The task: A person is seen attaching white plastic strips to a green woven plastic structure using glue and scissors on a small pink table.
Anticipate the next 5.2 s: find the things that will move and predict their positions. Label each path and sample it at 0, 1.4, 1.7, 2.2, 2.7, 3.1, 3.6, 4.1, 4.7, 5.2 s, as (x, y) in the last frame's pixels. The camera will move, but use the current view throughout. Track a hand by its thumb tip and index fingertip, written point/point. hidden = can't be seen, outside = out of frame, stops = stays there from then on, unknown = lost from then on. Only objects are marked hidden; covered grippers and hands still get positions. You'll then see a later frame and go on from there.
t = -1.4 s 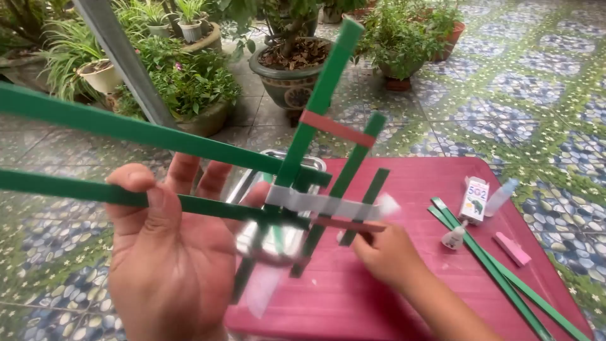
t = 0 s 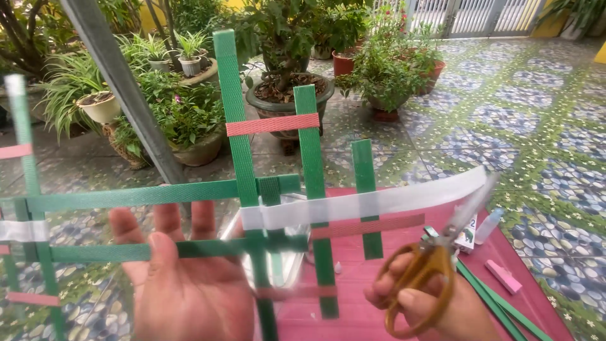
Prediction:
green woven plastic strip frame: (147, 224) (224, 231) (243, 224) (247, 227) (246, 225) (191, 229) (182, 231) (187, 228) (190, 228) (193, 228)
yellow-handled scissors: (438, 254) (554, 261) (549, 262) (553, 265) (549, 264) (475, 264) (404, 290) stops
left hand: (146, 241)/(121, 210) (349, 237)/(338, 209) (360, 240)/(350, 209) (364, 241)/(355, 213) (366, 240)/(352, 209) (309, 228)/(295, 200) (298, 224)/(286, 199) (303, 226)/(292, 201) (312, 226)/(306, 206) (318, 226)/(310, 206)
right hand: (397, 301)/(394, 273) (472, 268)/(454, 265) (465, 270)/(455, 267) (456, 267)/(454, 298) (454, 267)/(452, 302) (434, 288)/(436, 311) (385, 314)/(383, 300) (383, 311)/(394, 320) (380, 303)/(392, 316) (378, 305)/(386, 311)

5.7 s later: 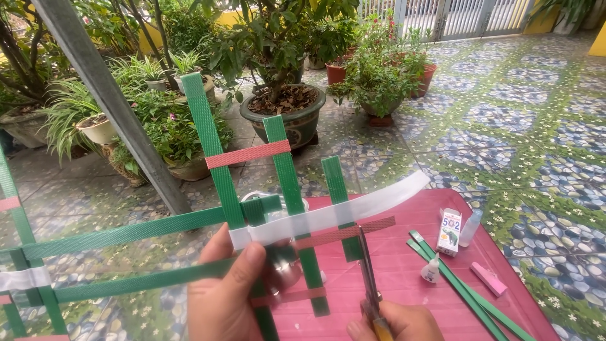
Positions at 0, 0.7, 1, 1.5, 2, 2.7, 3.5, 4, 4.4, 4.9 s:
green woven plastic strip frame: (136, 258) (137, 258) (135, 260) (152, 258) (176, 249) (163, 273) (155, 276) (152, 282) (150, 285) (149, 271)
yellow-handled scissors: (373, 301) (372, 301) (372, 300) (385, 293) (387, 291) (387, 295) (387, 297) (385, 293) (382, 296) (380, 296)
left hand: (266, 246)/(265, 222) (266, 246)/(265, 223) (265, 244)/(264, 222) (286, 251)/(282, 228) (303, 268)/(296, 225) (308, 267)/(298, 211) (319, 269)/(318, 254) (317, 268)/(315, 257) (315, 266)/(313, 255) (313, 265)/(310, 250)
right hand: (348, 324)/(357, 328) (351, 316)/(363, 327) (351, 315)/(361, 329) (355, 323)/(365, 330) (355, 311)/(366, 326) (355, 323)/(372, 331) (356, 323)/(376, 334) (359, 318)/(373, 331) (354, 323)/(372, 334) (355, 312)/(372, 330)

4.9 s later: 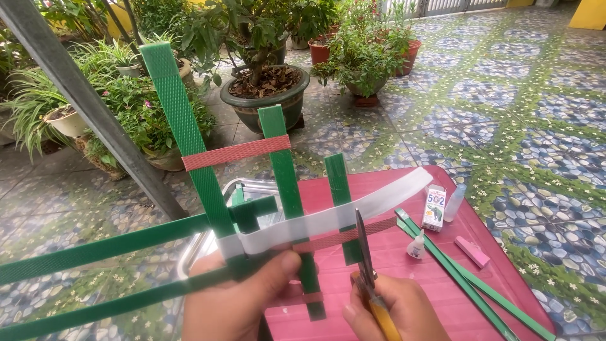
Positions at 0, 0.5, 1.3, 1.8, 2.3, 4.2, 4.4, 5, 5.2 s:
green woven plastic strip frame: (109, 279) (115, 269) (108, 272) (101, 274) (96, 274) stops
yellow-handled scissors: (368, 282) (367, 282) (364, 285) (362, 288) (359, 287) stops
left hand: (295, 259)/(293, 242) (299, 259)/(295, 245) (295, 256)/(291, 240) (287, 251)/(280, 236) (287, 246)/(282, 232) (279, 245)/(275, 232) stops

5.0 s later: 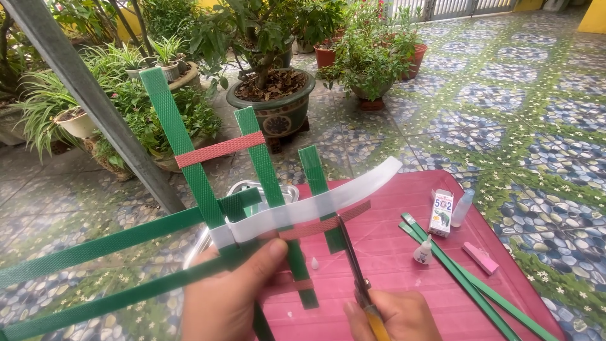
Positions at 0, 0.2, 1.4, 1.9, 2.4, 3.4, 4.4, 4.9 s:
green woven plastic strip frame: (104, 273) (105, 273) (109, 268) (110, 266) (110, 266) (113, 268) (112, 271) (121, 264)
yellow-handled scissors: (362, 292) (362, 292) (363, 287) (363, 287) (362, 287) (364, 284) (378, 277) (393, 270)
small pink strip offcut: hidden hidden hidden hidden hidden (355, 205) (343, 219) (343, 219)
left hand: (288, 245)/(284, 234) (289, 247)/(285, 237) (299, 244)/(295, 234) (297, 250)/(293, 241) (298, 251)/(294, 242) (315, 249)/(309, 240) (313, 256)/(310, 248) (323, 255)/(319, 247)
right hand: (348, 304)/(361, 322) (349, 305)/(361, 323) (355, 307)/(366, 322) (356, 306)/(367, 321) (356, 305)/(368, 320) (359, 306)/(373, 320) (363, 302)/(381, 319) (383, 293)/(403, 312)

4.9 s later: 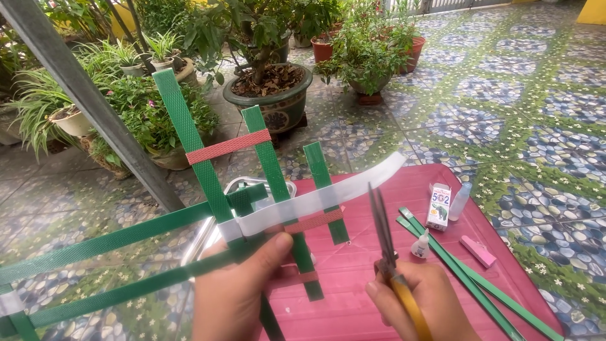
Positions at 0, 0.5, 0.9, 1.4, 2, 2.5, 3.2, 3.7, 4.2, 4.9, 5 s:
green woven plastic strip frame: (114, 265) (121, 262) (191, 213) (281, 217) (171, 217) (159, 218) (174, 212) (194, 211) (212, 211) (282, 214) (285, 211)
yellow-handled scissors: (390, 267) (391, 265) (418, 267) (402, 267) (357, 285) stops
left hand: (319, 253)/(316, 245) (317, 258)/(314, 251) (309, 295)/(309, 294) (319, 339)/(310, 321) (269, 313)/(279, 292) (256, 299)/(259, 288) (266, 292)/(272, 279) (282, 294)/(289, 287) (284, 307)/(291, 289) (309, 317)/(299, 304) (317, 311)/(299, 291)
right hand: (381, 289)/(402, 308) (386, 274)/(412, 298) (413, 261)/(437, 295) (403, 273)/(425, 288) (366, 238)/(360, 230) (335, 218)/(359, 213) outside outside unknown

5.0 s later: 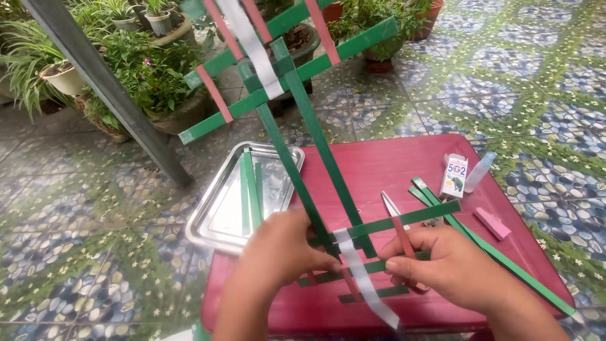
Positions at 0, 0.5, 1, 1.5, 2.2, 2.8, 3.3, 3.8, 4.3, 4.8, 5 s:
green woven plastic strip frame: (305, 170) (353, 186) (354, 198) stops
small glue bottle: (437, 214) (437, 214) (437, 214) (437, 216) (379, 231) (378, 234) (377, 234) (292, 217) (224, 203) stops
small translucent glue cap: (325, 224) (325, 224) (325, 224) (336, 217) (355, 205) (366, 217) (367, 218) hidden hidden hidden hidden
left hand: (338, 271)/(319, 251) (353, 268)/(335, 220) (318, 225)/(316, 212) (328, 222)/(325, 219) (363, 211)/(360, 209) (373, 223)/(367, 223) (377, 231)/(370, 228) (263, 198)/(259, 201) (232, 202)/(223, 206) (239, 200)/(224, 207) (237, 193)/(218, 199)
right hand: (387, 263)/(382, 263) (400, 260)/(399, 259) (392, 255)/(402, 262) (430, 217)/(447, 212) (376, 244)/(386, 252) (375, 244)/(381, 251) (367, 241)/(373, 245) (371, 242)/(370, 222) (375, 240)/(371, 225) stops

